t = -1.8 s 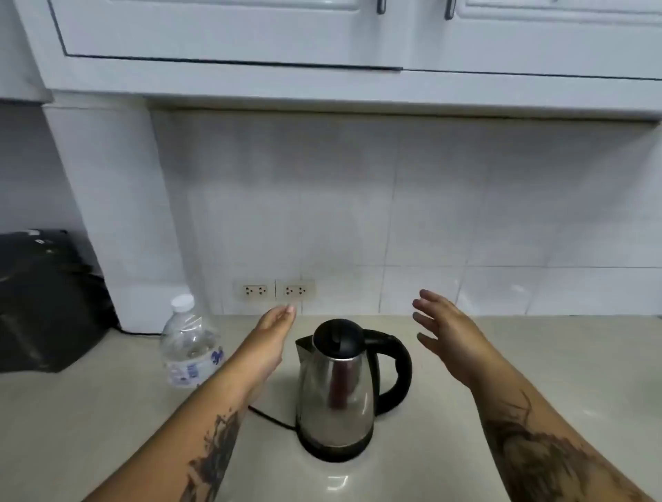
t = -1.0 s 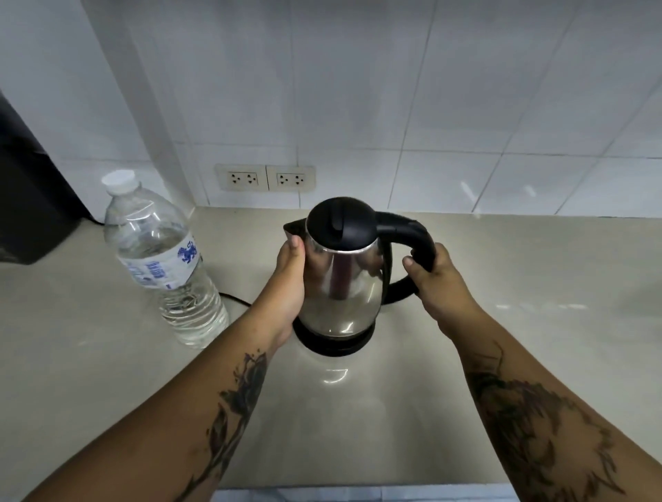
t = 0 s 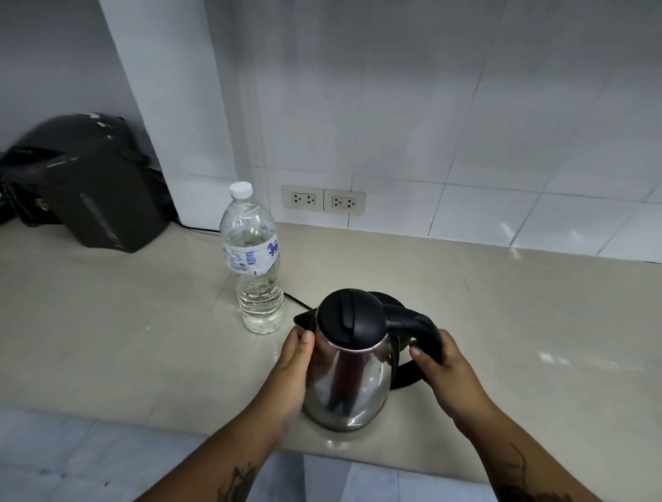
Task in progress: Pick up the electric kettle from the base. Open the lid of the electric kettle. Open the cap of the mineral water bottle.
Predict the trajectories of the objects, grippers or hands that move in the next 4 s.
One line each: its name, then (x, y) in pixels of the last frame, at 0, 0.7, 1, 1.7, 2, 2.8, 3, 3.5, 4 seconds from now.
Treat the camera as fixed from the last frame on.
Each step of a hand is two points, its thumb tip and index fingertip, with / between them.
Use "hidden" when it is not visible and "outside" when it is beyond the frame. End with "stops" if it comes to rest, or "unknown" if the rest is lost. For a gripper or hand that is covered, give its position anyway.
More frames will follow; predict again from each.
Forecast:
black hinged kettle lid: (351, 318) (340, 308) (362, 285) (443, 296) stops
clear plastic water bottle: (253, 261) (253, 261) (253, 261) (253, 261) (253, 261) (255, 267) (251, 264) (239, 279) (227, 302)
white bottle cap: (241, 189) (241, 189) (241, 189) (241, 189) (241, 189) (266, 152) (276, 137) (315, 79) (461, 263)
left hand: (313, 328)/(326, 318) (303, 309)/(323, 316) (302, 308)/(322, 312) (303, 309)/(324, 315) (265, 278)/(261, 273) (284, 283)/(243, 253) (272, 284)/(241, 248) (243, 327)/(240, 245) (215, 337)/(225, 267)
right hand: (413, 348)/(414, 334) (340, 302)/(357, 290) (367, 278)/(362, 272) (458, 298)/(442, 284) (456, 192)/(444, 178) (228, 177)/(252, 192) (235, 167)/(255, 184) (315, 102)/(281, 79) (457, 271)/(441, 249)

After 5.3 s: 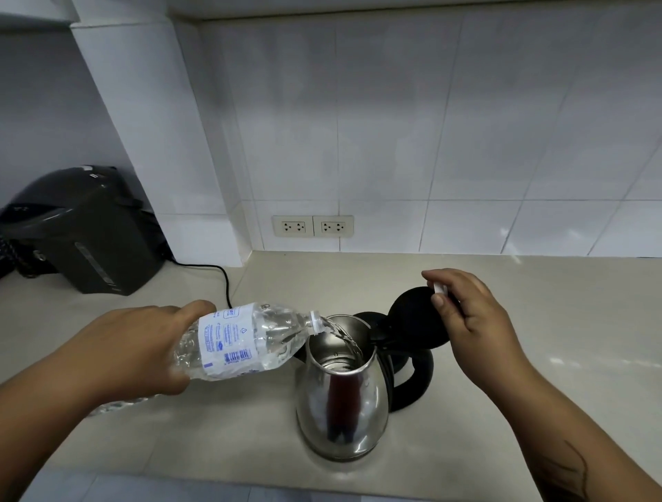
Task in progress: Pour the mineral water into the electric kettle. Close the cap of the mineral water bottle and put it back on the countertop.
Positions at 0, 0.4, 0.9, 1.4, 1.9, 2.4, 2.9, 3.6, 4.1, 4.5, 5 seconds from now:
clear plastic water bottle: (217, 347) (217, 346) (218, 347) (217, 347) (216, 349) (216, 349) (215, 350) (234, 356) (236, 369) (237, 364) (215, 303)
white bottle cap: (440, 288) (440, 288) (440, 289) (441, 289) (441, 289) (441, 291) (441, 291) (373, 262) (337, 280) (338, 279) (246, 189)
left hand: (186, 372)/(218, 316) (190, 373)/(219, 314) (188, 372)/(217, 318) (190, 374)/(219, 316) (185, 376)/(218, 317) (185, 376)/(219, 316) (183, 377)/(217, 317) (228, 405)/(239, 322) (228, 428)/(244, 330) (233, 420)/(245, 326) (248, 345)/(221, 280)
right hand: (435, 296)/(420, 275) (436, 296)/(421, 275) (436, 297)/(422, 276) (436, 297)/(421, 276) (437, 299)/(423, 277) (437, 299)/(423, 277) (438, 299)/(423, 276) (370, 273)/(360, 244) (321, 291)/(330, 287) (335, 288)/(329, 277) (231, 271)/(256, 231)

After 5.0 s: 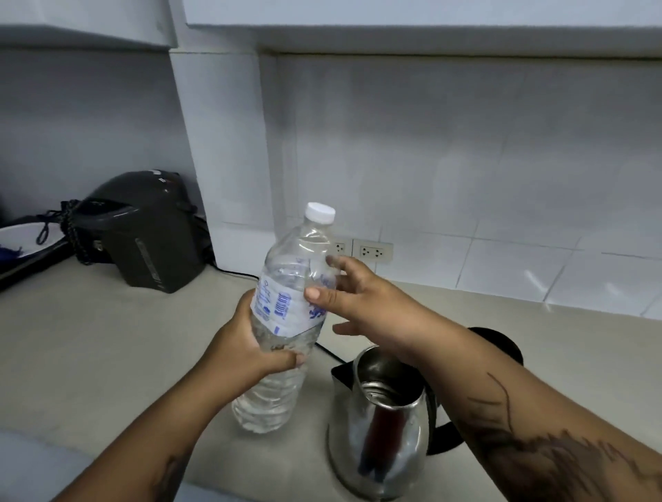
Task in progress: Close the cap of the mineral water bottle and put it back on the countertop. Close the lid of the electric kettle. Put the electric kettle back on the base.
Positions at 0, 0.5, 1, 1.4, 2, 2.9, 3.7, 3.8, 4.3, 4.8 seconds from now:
stainless steel electric kettle: (383, 429) (383, 429) (383, 429) (383, 429) (383, 429) (376, 425) (377, 428) (378, 427) (379, 429) (395, 387)
black hinged kettle lid: (494, 349) (494, 349) (494, 349) (494, 349) (494, 349) (391, 362) (379, 370) (384, 375) (386, 373) (405, 330)
clear plastic water bottle: (284, 319) (277, 307) stops
white bottle cap: (320, 213) (279, 239) (275, 242) (271, 240) stops
left hand: (303, 364)/(282, 296) (295, 333)/(270, 292) (295, 334)/(284, 301) (284, 331)/(268, 292) (325, 355)/(336, 352) (334, 367)/(356, 368) (333, 367)/(355, 370) (332, 366)/(355, 368) (324, 369)/(349, 385) (350, 339)/(374, 347)
right hand: (305, 290)/(322, 253) (273, 288)/(288, 262) (274, 288)/(284, 267) (299, 261)/(314, 247) (558, 342)/(543, 325) (389, 339)/(395, 311) (369, 348)/(393, 333) (376, 333)/(399, 321) (482, 366)/(446, 386) (514, 335)/(473, 358)

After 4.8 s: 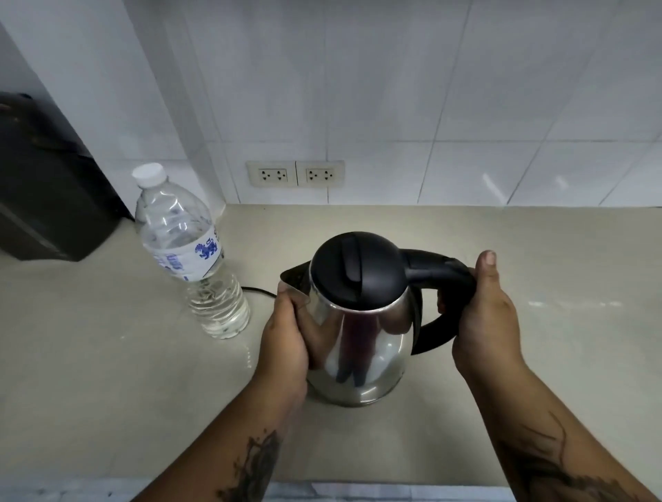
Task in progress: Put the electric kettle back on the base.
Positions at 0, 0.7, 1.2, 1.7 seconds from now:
stainless steel electric kettle: (357, 326) (377, 268) (372, 286) (368, 285)
black hinged kettle lid: (358, 269) (383, 216) (376, 233) (375, 231)
left hand: (294, 289)/(324, 293) (331, 230)/(356, 242) (326, 245)/(352, 256) (319, 237)/(340, 253)
right hand: (489, 255)/(440, 290) (477, 209)/(446, 242) (471, 225)/(441, 252) (469, 249)/(463, 210)

